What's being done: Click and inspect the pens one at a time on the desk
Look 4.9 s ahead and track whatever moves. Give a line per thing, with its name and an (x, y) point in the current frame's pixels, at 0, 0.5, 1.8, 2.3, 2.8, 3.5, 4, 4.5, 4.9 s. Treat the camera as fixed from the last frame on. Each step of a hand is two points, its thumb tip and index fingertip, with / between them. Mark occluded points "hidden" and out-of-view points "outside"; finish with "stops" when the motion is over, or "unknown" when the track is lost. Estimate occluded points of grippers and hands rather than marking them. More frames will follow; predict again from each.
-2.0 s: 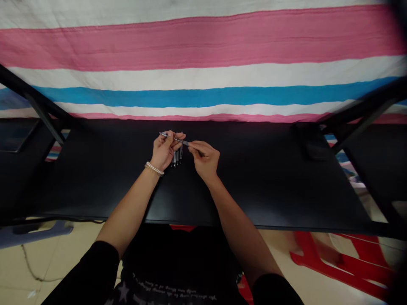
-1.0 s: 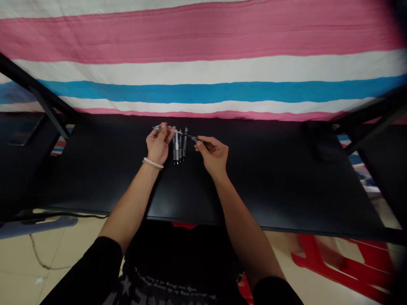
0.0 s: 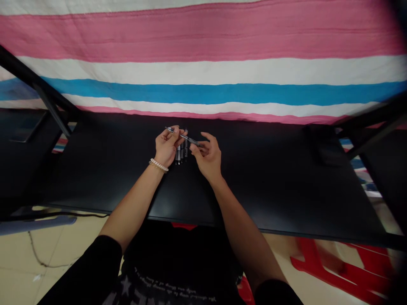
grey click pen: (185, 137) (184, 139) (144, 132) (152, 132) (163, 132) stops
grey click pen: (186, 146) (186, 146) (185, 143) (191, 139) (184, 140) stops
left hand: (180, 128)/(178, 128) (178, 127)/(177, 128) (155, 132)/(145, 126) (168, 128)/(165, 126) (174, 127)/(174, 130) stops
right hand: (193, 144)/(193, 141) (192, 144)/(191, 144) (185, 154)/(185, 155) (194, 148)/(192, 144) (192, 144)/(187, 142) (193, 144)/(193, 141) (192, 144)/(193, 143) (195, 142)/(191, 145) (192, 143)/(189, 146)

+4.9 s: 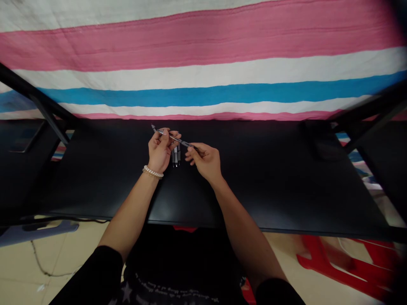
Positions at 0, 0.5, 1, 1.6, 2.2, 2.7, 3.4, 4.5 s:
grey click pen: (179, 141) (178, 142) (175, 141) (156, 148) (149, 144) (156, 138) stops
grey click pen: (179, 152) (179, 152) (179, 152) (179, 152) (178, 148) (186, 145) (176, 147) (177, 143)
left hand: (169, 129)/(169, 131) (169, 129)/(170, 131) (168, 129)/(169, 130) (137, 128)/(151, 129) (152, 129)/(139, 124) (150, 127)/(146, 127) (171, 129)/(172, 130) (163, 127)/(167, 132)
right hand: (188, 145)/(186, 148) (190, 144)/(185, 156) (187, 146)/(184, 154) (192, 146)/(188, 151) (179, 159)/(178, 158) (186, 157)/(182, 157) (179, 155)/(179, 152) (186, 149)/(187, 147)

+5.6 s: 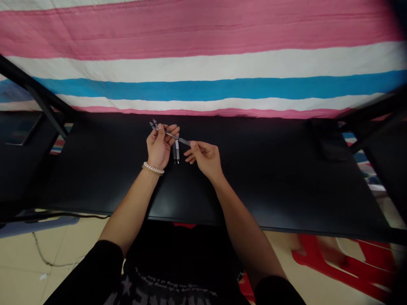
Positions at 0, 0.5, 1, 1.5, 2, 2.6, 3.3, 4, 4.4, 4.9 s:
grey click pen: (178, 139) (178, 138) (157, 144) (145, 141) (148, 139) (154, 135) stops
white click pen: (177, 148) (177, 148) (177, 148) (177, 144) (186, 140) (175, 137) (177, 134) stops
left hand: (161, 122)/(166, 128) (163, 122)/(168, 129) (139, 118)/(148, 134) (126, 117)/(136, 127) unknown
right hand: (188, 143)/(185, 144) (187, 144)/(186, 144) (182, 149)/(180, 153) (177, 158)/(175, 157) (186, 152)/(184, 149) (186, 143)/(181, 146) (192, 141)/(191, 138) (192, 140)/(189, 140) (190, 141)/(189, 142) (190, 140)/(191, 146)

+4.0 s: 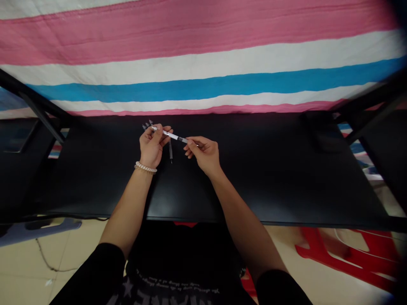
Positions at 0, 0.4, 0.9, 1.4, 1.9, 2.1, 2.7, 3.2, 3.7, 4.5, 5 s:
white click pen: (171, 135) (172, 135) (173, 136) (172, 135) (169, 135) (171, 136) (154, 143) (136, 141) (147, 138) stops
grey click pen: (170, 147) (170, 147) (170, 147) (170, 147) (170, 147) (170, 147) (170, 147) (169, 145) (176, 143) (175, 138) (173, 135)
left hand: (161, 124)/(161, 127) (160, 123)/(162, 126) (165, 124)/(166, 127) (161, 123)/(163, 126) (160, 123)/(162, 126) (163, 123)/(164, 126) (131, 120)/(147, 129) (110, 125)/(126, 123) unknown
right hand: (187, 138)/(185, 139) (185, 140)/(185, 141) (185, 139)/(187, 145) (182, 143)/(182, 143) (183, 142)/(183, 144) (184, 141)/(182, 148) (177, 148)/(179, 147) (169, 163)/(167, 154) (182, 148)/(181, 146) (187, 139)/(184, 144) (186, 140)/(188, 138)

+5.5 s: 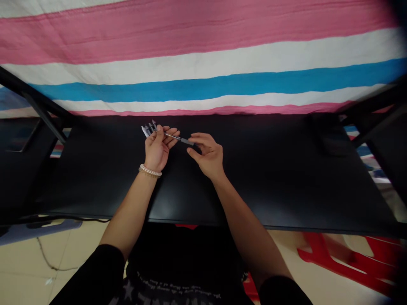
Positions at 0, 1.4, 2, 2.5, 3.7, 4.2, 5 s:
grey click pen: (155, 134) (155, 134) (155, 134) (155, 134) (155, 134) (158, 142) hidden
grey click pen: (151, 136) (151, 136) (151, 136) (151, 136) (151, 136) (156, 144) hidden
white click pen: (148, 139) (148, 139) (148, 139) (148, 139) (148, 139) (153, 146) hidden
grey click pen: (177, 138) (175, 139) (176, 139) (173, 141) (145, 141) (150, 147) hidden
left hand: (161, 122)/(168, 129) (159, 122)/(166, 129) (159, 122)/(167, 130) (153, 120)/(163, 131) (135, 123)/(135, 124) (159, 126)/(158, 119) (195, 134)/(198, 132)
right hand: (187, 145)/(189, 140) (187, 143)/(187, 147) (186, 143)/(186, 144) (182, 147)/(183, 154) (182, 150)/(182, 155) (182, 148)/(183, 157) (194, 155)/(193, 150)

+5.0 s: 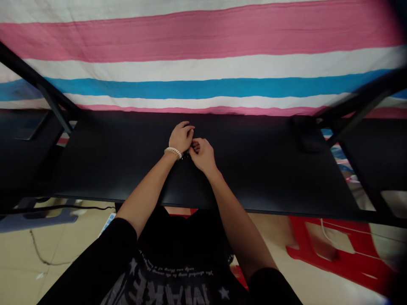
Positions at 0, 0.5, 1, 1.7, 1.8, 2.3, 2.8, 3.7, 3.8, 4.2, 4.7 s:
grey click pen: hidden hidden (192, 126) (195, 124) (196, 124) (193, 124) (195, 127) (198, 126) (196, 125) (177, 128) (179, 128)
left hand: (192, 130)/(195, 128) (194, 115)/(195, 116) (176, 113)/(181, 118) (193, 132)/(194, 127) (193, 132)/(194, 127) (193, 131)/(194, 126) (186, 126)/(185, 122) (183, 124)/(182, 121) (181, 121)/(180, 120) (172, 119)/(171, 120) (170, 118)/(173, 123)
right hand: (191, 148)/(189, 143) (193, 134)/(190, 132) (192, 133)/(191, 130) (194, 135)/(194, 134) (195, 135)/(194, 134) (196, 135)/(193, 133) (194, 137)/(194, 133) (198, 132)/(198, 131) (197, 132)/(197, 130) (187, 133)/(184, 133) (186, 135)/(189, 130)

